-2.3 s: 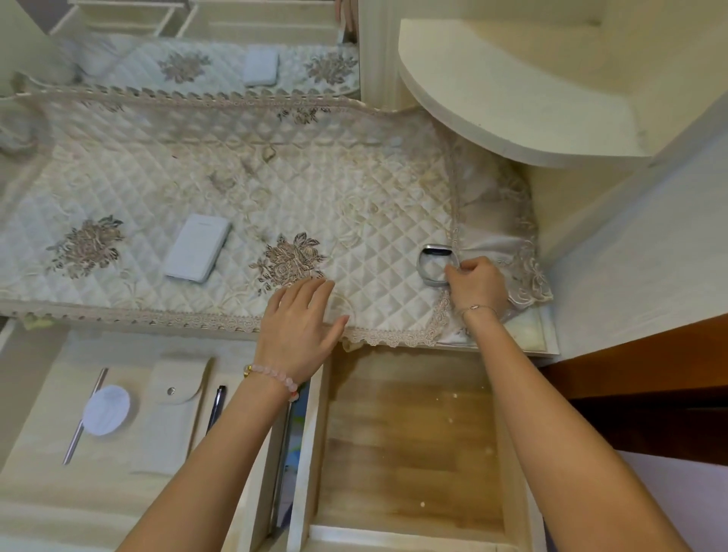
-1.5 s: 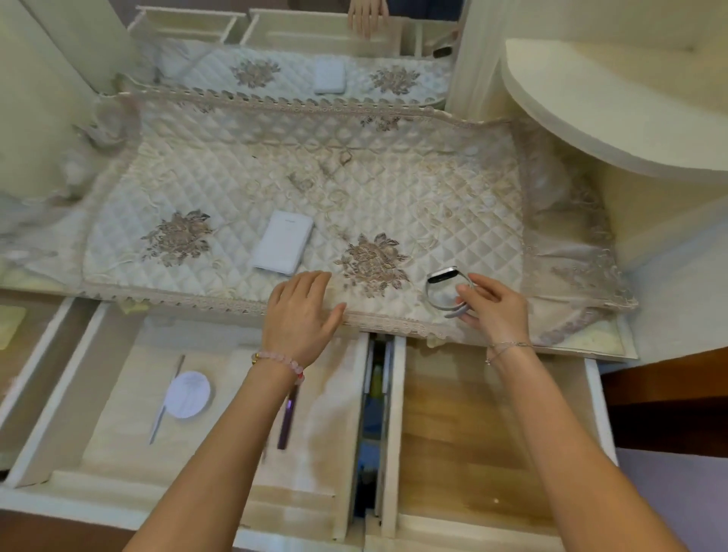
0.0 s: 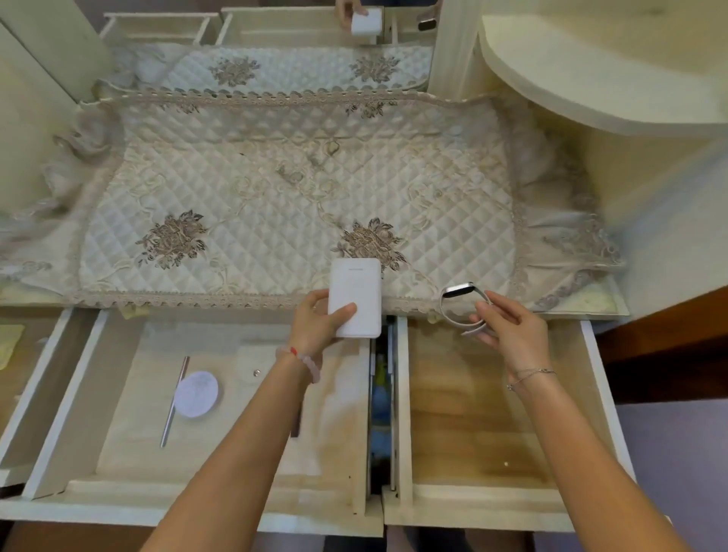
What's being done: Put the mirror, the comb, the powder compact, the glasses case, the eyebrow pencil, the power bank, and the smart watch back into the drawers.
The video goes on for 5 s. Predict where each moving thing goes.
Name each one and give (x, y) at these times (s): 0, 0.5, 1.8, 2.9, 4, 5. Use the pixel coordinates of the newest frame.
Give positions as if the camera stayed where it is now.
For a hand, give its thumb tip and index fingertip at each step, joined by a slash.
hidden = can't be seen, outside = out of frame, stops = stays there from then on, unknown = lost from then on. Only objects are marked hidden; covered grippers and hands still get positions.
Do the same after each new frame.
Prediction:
smart watch: (464, 306) (547, 375) (512, 408) (533, 420) stops
white power bank: (355, 297) (457, 382) (455, 398) (471, 409) stops
small drawer with brown wooden bottom: (489, 415) (489, 415) (489, 415) (489, 415) (489, 415) (505, 392)
left hand: (354, 305)/(337, 292) (459, 393)/(437, 373) (454, 407)/(436, 390) (476, 390)/(457, 359) (430, 515)/(405, 449) (425, 452)/(404, 407)
right hand: (477, 305)/(482, 291) (562, 376)/(564, 361) (519, 413)/(526, 408) (571, 402)/(583, 364) (548, 535)/(560, 491) (527, 473)/(516, 459)

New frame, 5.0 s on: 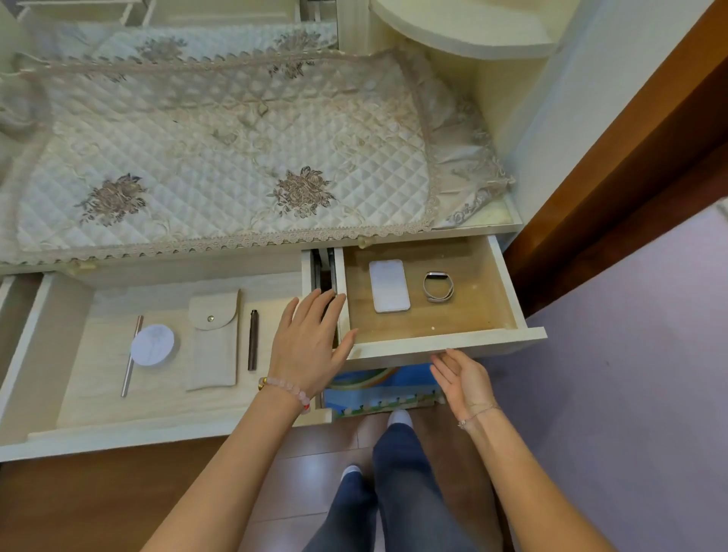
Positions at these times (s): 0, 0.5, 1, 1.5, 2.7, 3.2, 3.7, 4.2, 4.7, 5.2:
small drawer with brown wooden bottom: (430, 298) (425, 270) (419, 253) stops
wide cream drawer: (171, 353) (171, 353) (171, 353) (171, 353) (171, 353) (185, 348) (187, 318) (192, 289) (202, 274) (193, 276)
left hand: (351, 327)/(336, 304) (344, 274)/(325, 263) (338, 261)/(319, 251) (333, 256)/(317, 246) (158, 419)/(127, 436) (141, 417)/(140, 407) (123, 363)/(140, 364) (136, 299)/(152, 308) (144, 259)/(163, 270) (133, 262)/(158, 268)
right hand: (448, 352)/(440, 347) (444, 285)/(433, 292) (439, 252)/(425, 256) (430, 248)/(421, 250) (282, 255)/(277, 224) (282, 260)/(279, 226) (279, 256)/(278, 225) (273, 244)/(276, 216) stops

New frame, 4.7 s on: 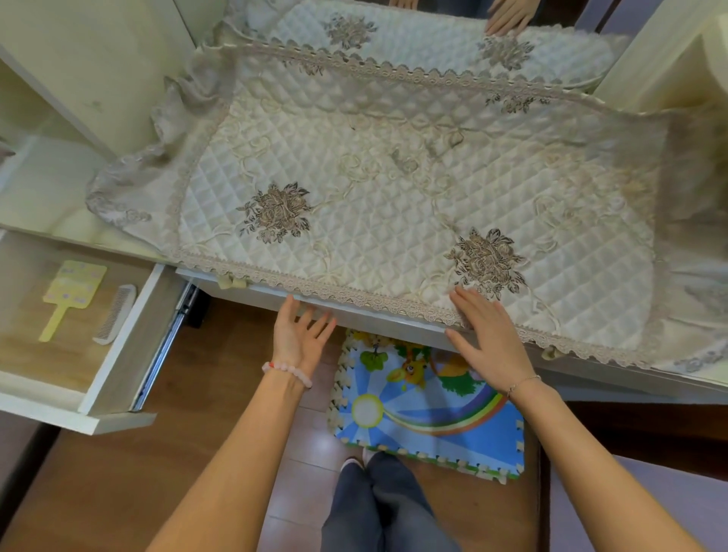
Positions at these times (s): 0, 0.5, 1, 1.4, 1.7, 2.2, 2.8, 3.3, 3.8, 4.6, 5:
left hand: (296, 295)/(303, 300) (288, 301)/(303, 302) (289, 347)/(266, 314) (206, 410)/(175, 369) (85, 492)/(50, 452) outside outside outside outside outside/(16, 214) outside/(6, 215)
right hand: (446, 327)/(449, 290) (445, 331)/(450, 291) (423, 323)/(429, 279) (339, 369)/(338, 306) (243, 407)/(237, 345) (18, 444)/(19, 378) outside outside/(19, 253) (13, 296)/(46, 264) outside outside

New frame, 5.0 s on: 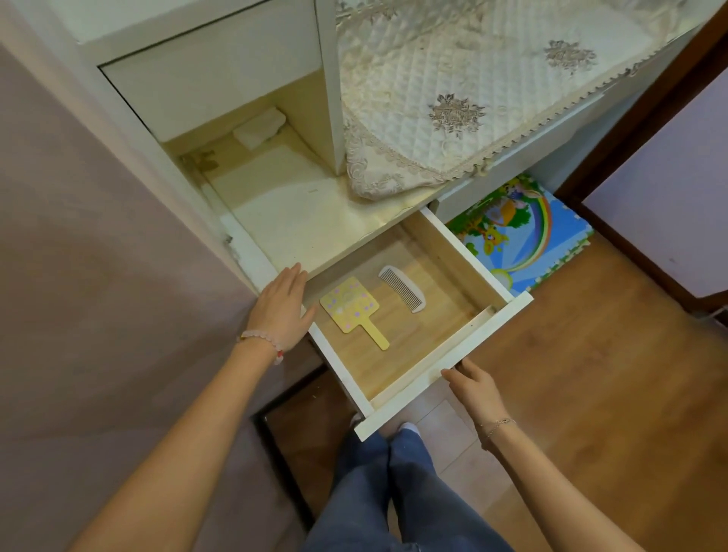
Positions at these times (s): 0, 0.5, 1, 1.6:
small drawer holding mirror and comb: (404, 316) (392, 294) (376, 276) (378, 257)
left hand: (315, 299)/(302, 266) (317, 292)/(303, 263) (318, 280)/(304, 252) (320, 275)/(307, 256)
right hand: (445, 371)/(437, 355) (414, 331)/(404, 326) (386, 290)/(380, 276) (370, 255)/(369, 254)

